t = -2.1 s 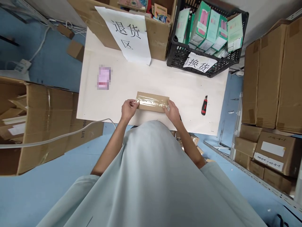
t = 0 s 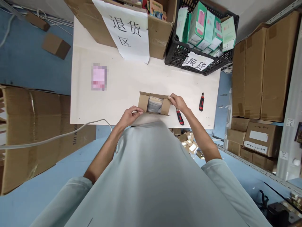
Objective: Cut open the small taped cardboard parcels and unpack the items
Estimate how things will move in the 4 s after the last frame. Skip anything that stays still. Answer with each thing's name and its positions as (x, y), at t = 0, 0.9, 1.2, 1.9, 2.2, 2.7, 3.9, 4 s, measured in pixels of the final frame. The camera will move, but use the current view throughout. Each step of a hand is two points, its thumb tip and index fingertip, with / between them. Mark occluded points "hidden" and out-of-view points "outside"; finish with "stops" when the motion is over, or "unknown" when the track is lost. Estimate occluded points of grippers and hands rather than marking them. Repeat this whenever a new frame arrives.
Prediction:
small taped cardboard box: (155, 104) (156, 105) (156, 105) (157, 104) (157, 106) (169, 109) (159, 102) (156, 102)
white foam wrapping sheet: (155, 105) (155, 105) (155, 105) (157, 105) (157, 107) (183, 96) (188, 102) (189, 102)
left hand: (144, 112)/(142, 113) (145, 114)/(139, 109) (145, 111)/(141, 99) (153, 107)/(157, 103) (152, 107)/(153, 108) (173, 97)/(167, 94) (162, 97)/(158, 94) (147, 94)/(142, 90)
right hand: (167, 96)/(169, 101) (160, 94)/(171, 96) (162, 94)/(165, 92) (166, 110)/(168, 108) (166, 112)/(167, 110) (192, 104)/(182, 102) (188, 109)/(190, 109) (182, 108)/(183, 107)

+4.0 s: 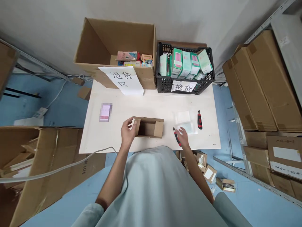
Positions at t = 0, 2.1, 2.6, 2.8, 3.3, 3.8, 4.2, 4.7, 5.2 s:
small taped cardboard box: (148, 127) (124, 110) stops
white foam wrapping sheet: (184, 122) (183, 122) (177, 121) (178, 121) (175, 118) (178, 119) stops
teal and white product box: hidden (183, 126) (180, 123) (181, 123) (178, 118) (190, 120) (194, 120) stops
left hand: (137, 121)/(135, 119) (170, 129)/(171, 127) (169, 129)/(169, 126) (172, 128)/(172, 124) (178, 123)/(176, 123) (185, 122)/(184, 121) (177, 129)/(177, 123) stops
right hand: (176, 129)/(180, 127) (184, 127)/(185, 131) (185, 126)/(184, 124) (183, 127)/(185, 126) (181, 124)/(182, 120) (191, 122)/(193, 119) (196, 127)/(195, 124) (190, 118)/(190, 115) (188, 125)/(192, 121)

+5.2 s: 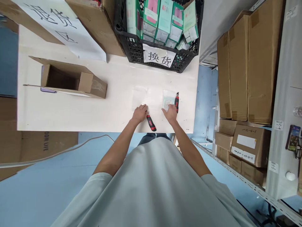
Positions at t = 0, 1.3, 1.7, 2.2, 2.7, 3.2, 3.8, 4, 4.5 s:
white foam wrapping sheet: (152, 100) (112, 96) (112, 96) (130, 99) (131, 97) (133, 98) (129, 100) (124, 101) outside
teal and white product box: (169, 102) (148, 104) (157, 103) (159, 104) (150, 104) (157, 107) (160, 105) (164, 104) (145, 103)
left hand: (147, 112)/(149, 108) (125, 109)/(125, 103) (124, 109)/(125, 103) (136, 114)/(138, 109) (138, 109)/(137, 106) (148, 107)/(148, 106) (144, 110)/(145, 109) (142, 109)/(143, 108) (129, 94)/(139, 103)
right hand: (163, 109)/(168, 105) (140, 113)/(145, 108) (156, 110)/(158, 110) (156, 109)/(162, 106) (144, 108)/(152, 104) (160, 109)/(162, 107) (153, 112)/(161, 104) (160, 112)/(164, 106) (150, 107)/(144, 102)

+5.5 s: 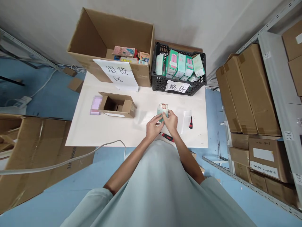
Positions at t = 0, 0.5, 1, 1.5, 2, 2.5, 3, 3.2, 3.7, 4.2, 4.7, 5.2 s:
white foam wrapping sheet: (147, 119) (147, 119) (147, 119) (147, 119) (147, 119) (147, 119) (147, 119) (173, 115) (182, 115) (186, 106) (51, 106) outside
teal and white product box: (163, 112) (161, 117) (162, 115) (162, 117) (155, 128) (140, 49) (139, 54) stops
left hand: (163, 120)/(163, 115) (161, 121)/(160, 117) (164, 121)/(162, 116) (157, 118)/(155, 114) (152, 127)/(150, 127) (114, 64)/(111, 54) (152, 123)/(150, 122) (160, 127)/(157, 123) (163, 126)/(162, 123) (167, 115)/(163, 111) (124, 111)/(126, 109) (107, 113)/(109, 111)

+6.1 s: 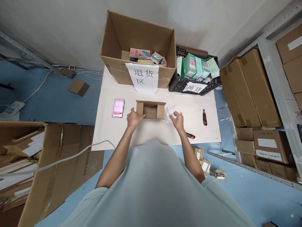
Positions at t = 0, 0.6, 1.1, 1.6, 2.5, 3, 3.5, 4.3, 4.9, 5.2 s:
small taped cardboard box: (151, 110) (164, 113) (162, 115) (157, 120) (161, 123) (176, 121) (220, 160) (222, 162) hidden hidden
white foam wrapping sheet: (169, 112) (181, 115) (172, 106) (162, 112) (158, 123) (172, 121) (217, 156) hidden hidden hidden
left hand: (145, 116)/(134, 108) (154, 117)/(152, 115) (150, 118)/(150, 118) (148, 124)/(148, 122) (149, 127)/(145, 122) (158, 114)/(159, 114) (213, 146)/(209, 146) (206, 153)/(207, 153) (175, 142)/(175, 142) (119, 155)/(120, 154)
right hand: (170, 114)/(171, 117) (180, 116)/(181, 118) (174, 110)/(172, 108) (165, 119)/(162, 119) (180, 119)/(179, 121) (192, 131)/(183, 130) (236, 181)/(220, 173) (229, 171)/(217, 168) (194, 142)/(189, 141) (141, 146)/(143, 143)

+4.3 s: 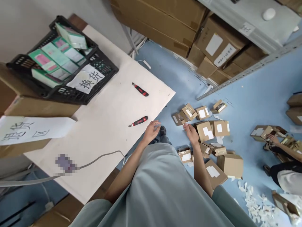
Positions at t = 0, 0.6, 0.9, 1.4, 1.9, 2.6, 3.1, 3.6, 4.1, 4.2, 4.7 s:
yellow-taped parcel with white label: hidden hidden (69, 222) (69, 222) (69, 222) (69, 222) outside outside (61, 192) (74, 179) (78, 175)
left hand: (159, 126)/(160, 124) (106, 158)/(108, 158) (65, 220)/(70, 215) outside outside outside outside outside (78, 205)/(47, 215) (88, 191)/(66, 195) (84, 191)/(79, 188)
right hand: (186, 122)/(182, 126) (119, 143)/(127, 138) (71, 199)/(83, 186) outside outside outside outside outside (33, 203)/(45, 180) (47, 187)/(57, 167) (55, 195)/(62, 179)

